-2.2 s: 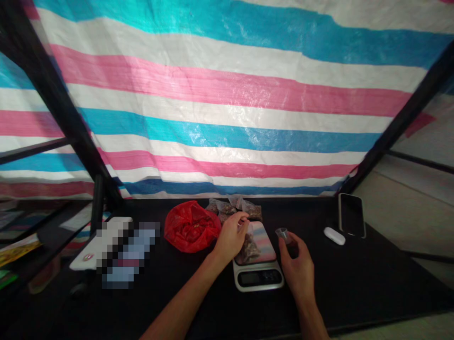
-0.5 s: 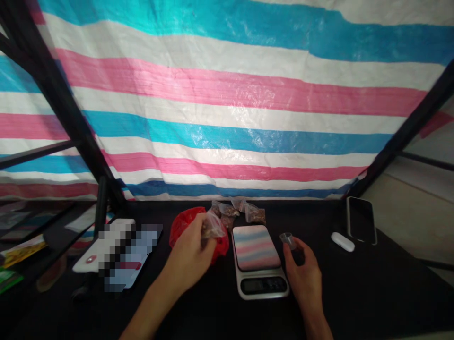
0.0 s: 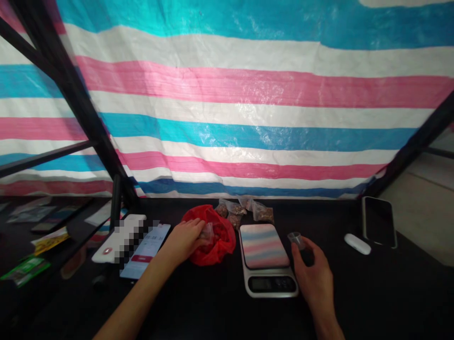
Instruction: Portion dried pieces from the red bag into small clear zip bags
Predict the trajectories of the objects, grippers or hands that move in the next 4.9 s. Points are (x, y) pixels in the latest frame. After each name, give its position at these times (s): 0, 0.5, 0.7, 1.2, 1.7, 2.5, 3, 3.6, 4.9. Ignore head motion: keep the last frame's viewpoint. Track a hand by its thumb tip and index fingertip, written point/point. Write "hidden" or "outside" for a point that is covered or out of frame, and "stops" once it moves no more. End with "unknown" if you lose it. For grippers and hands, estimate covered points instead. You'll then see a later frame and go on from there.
red plastic bag: (209, 236) (209, 236) (209, 236) (209, 236) (209, 236) (209, 243) (203, 245) stops
small clear plastic cup: (295, 240) (295, 240) (294, 239) (297, 239) (296, 238) (297, 240) (300, 243) (293, 243) (283, 236)
small clear zip bag: (206, 231) (198, 221) (230, 223) (272, 242) (260, 240) (260, 240) (248, 229) (233, 214) (214, 226)
left hand: (205, 237)/(206, 233) (206, 223)/(208, 216) (237, 226)/(234, 213) (272, 250)/(272, 222) (204, 237)/(210, 236) (212, 235)/(218, 231) (280, 246)/(279, 227) (225, 203)/(223, 193) (211, 217)/(210, 218)
right hand: (294, 242)/(299, 237) (293, 242)/(298, 238) (293, 242)/(297, 237) (296, 242)/(300, 237) (294, 243)/(298, 237) (296, 243)/(300, 238) (300, 243)/(303, 239) (291, 243)/(296, 239) (217, 213)/(217, 208)

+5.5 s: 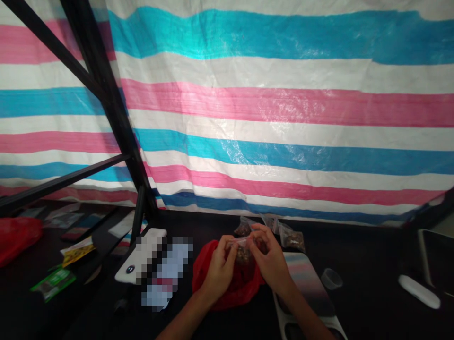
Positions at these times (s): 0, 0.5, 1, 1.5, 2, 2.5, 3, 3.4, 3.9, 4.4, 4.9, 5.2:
small clear zip bag: (243, 252) (242, 252) (244, 251) (266, 237) hidden hidden hidden (312, 247) stops
small clear zip bag: (292, 238) (292, 238) (292, 238) (292, 238) (292, 238) (284, 233) (282, 228) (245, 248) (240, 247) (239, 251) (243, 247) (242, 252)
left hand: (238, 243)/(239, 244) (240, 243)/(241, 246) (242, 246)/(243, 252) (237, 246)/(243, 237) (227, 240)/(234, 245) (227, 241)/(234, 246) (230, 244)/(237, 249) (247, 248)/(245, 257) (241, 246)/(241, 253) (234, 249)/(231, 258) (221, 249)/(223, 238) (246, 274)/(241, 234)
right hand: (248, 237)/(251, 227) (245, 242)/(247, 230) (244, 244)/(243, 233) (271, 226)/(273, 220) (290, 225)/(287, 222) (284, 238)/(282, 227) (285, 230)/(279, 222) (253, 248)/(238, 237) (244, 252)/(241, 249) (252, 243)/(250, 241) (249, 252)/(241, 231) (249, 256)/(237, 234)

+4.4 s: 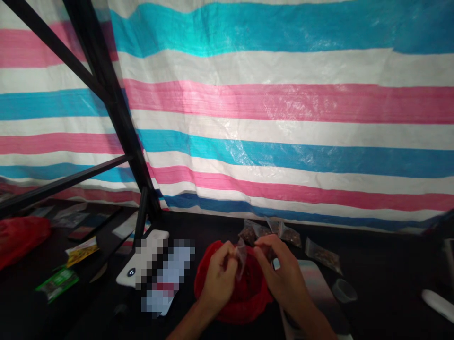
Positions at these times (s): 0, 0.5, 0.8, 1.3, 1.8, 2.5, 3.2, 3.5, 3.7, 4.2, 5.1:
small clear zip bag: (323, 256) (323, 256) (323, 256) (323, 256) (323, 256) (323, 256) (254, 241) (247, 239) (241, 249) (242, 257) (249, 254)
small clear zip bag: (243, 255) (247, 251) (245, 256) (242, 256) (260, 240) (353, 258) (368, 267) stops
left hand: (238, 253)/(234, 262) (224, 252)/(226, 240) (250, 279)/(245, 237) (250, 272)/(252, 255) (248, 267)/(242, 232) (239, 253)/(245, 241) (246, 249)/(249, 255) (244, 247)/(245, 255) (249, 256)/(251, 264) (234, 244)/(233, 258) (252, 272)/(251, 251)
right hand: (257, 247)/(255, 245) (253, 256)/(245, 234) (253, 260)/(241, 237) (251, 255)/(246, 239) (275, 234)/(270, 221) (344, 244)/(347, 242) (272, 239)/(266, 238) (265, 242)/(261, 236) (247, 252)/(244, 251) (252, 251)/(250, 257) (247, 252)/(247, 232)

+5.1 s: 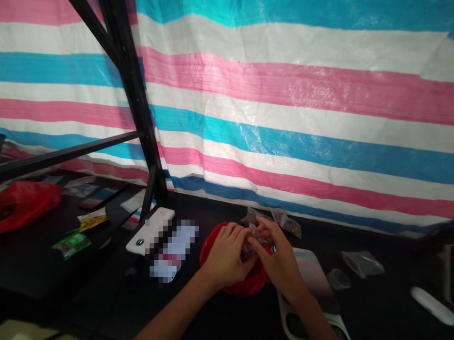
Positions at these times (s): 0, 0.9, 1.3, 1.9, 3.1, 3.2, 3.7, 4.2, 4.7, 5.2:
small clear zip bag: (254, 240) (251, 236) (271, 231) (324, 251) (329, 251) stops
left hand: (254, 257)/(255, 239) (250, 250)/(249, 246) (239, 264)/(241, 258) (241, 282)/(247, 284) (220, 231)/(221, 219) (213, 234)/(218, 220) (218, 228)/(230, 223) (223, 230)/(234, 218) (223, 232)/(233, 228) (230, 237)/(240, 235)
right hand: (251, 238)/(253, 220) (259, 236)/(257, 224) (287, 224)/(283, 215) (337, 240)/(332, 238) (290, 241)/(289, 242) (291, 243)/(289, 242) (286, 235)/(280, 230) (285, 220)/(285, 214) (293, 232)/(285, 221) (295, 234)/(285, 226)

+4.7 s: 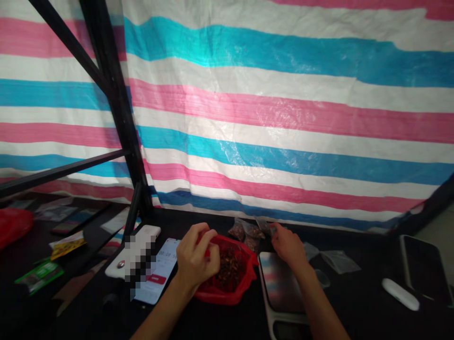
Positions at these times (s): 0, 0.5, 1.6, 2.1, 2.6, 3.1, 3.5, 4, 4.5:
small clear zip bag: (266, 226) (264, 225) (236, 233) (233, 237) (234, 246) stops
left hand: (207, 240)/(217, 234) (214, 244)/(224, 241) (237, 238)/(238, 245) (225, 238)/(223, 246) (228, 254)/(230, 228) (233, 260)/(236, 239) (239, 261)/(235, 232) (241, 256)/(238, 247) (240, 260)/(238, 229)
right hand: (276, 235)/(270, 226) (278, 237)/(269, 230) (238, 242)/(234, 224) (244, 233)/(244, 220) (240, 238)/(238, 232) (239, 239)/(236, 232) (240, 239)/(236, 231) (237, 244)/(232, 233) (240, 242)/(235, 235)

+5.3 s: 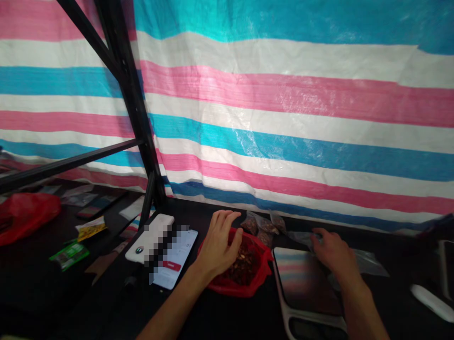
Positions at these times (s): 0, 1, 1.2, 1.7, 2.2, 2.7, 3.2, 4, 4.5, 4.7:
small clear zip bag: (249, 223) (245, 221) (245, 222) (248, 230) (249, 237) (247, 234) (246, 238) (240, 246) (242, 245) (242, 242)
left hand: (238, 229)/(242, 215) (237, 217)/(239, 224) (240, 219)/(238, 227) (250, 235)/(248, 243) (255, 240)/(252, 245) (251, 237)/(245, 242) (238, 243)/(235, 245) (247, 265)/(252, 231) (258, 262)/(254, 247) (253, 254)/(256, 246)
right hand: (314, 233)/(312, 228) (259, 241)/(250, 223) (259, 239)/(252, 223) (256, 239)/(252, 243) (255, 239)/(254, 246) (252, 239)/(248, 245) (256, 242)/(256, 250) (252, 242)/(244, 233) (254, 247)/(243, 245) (254, 248)/(242, 237)

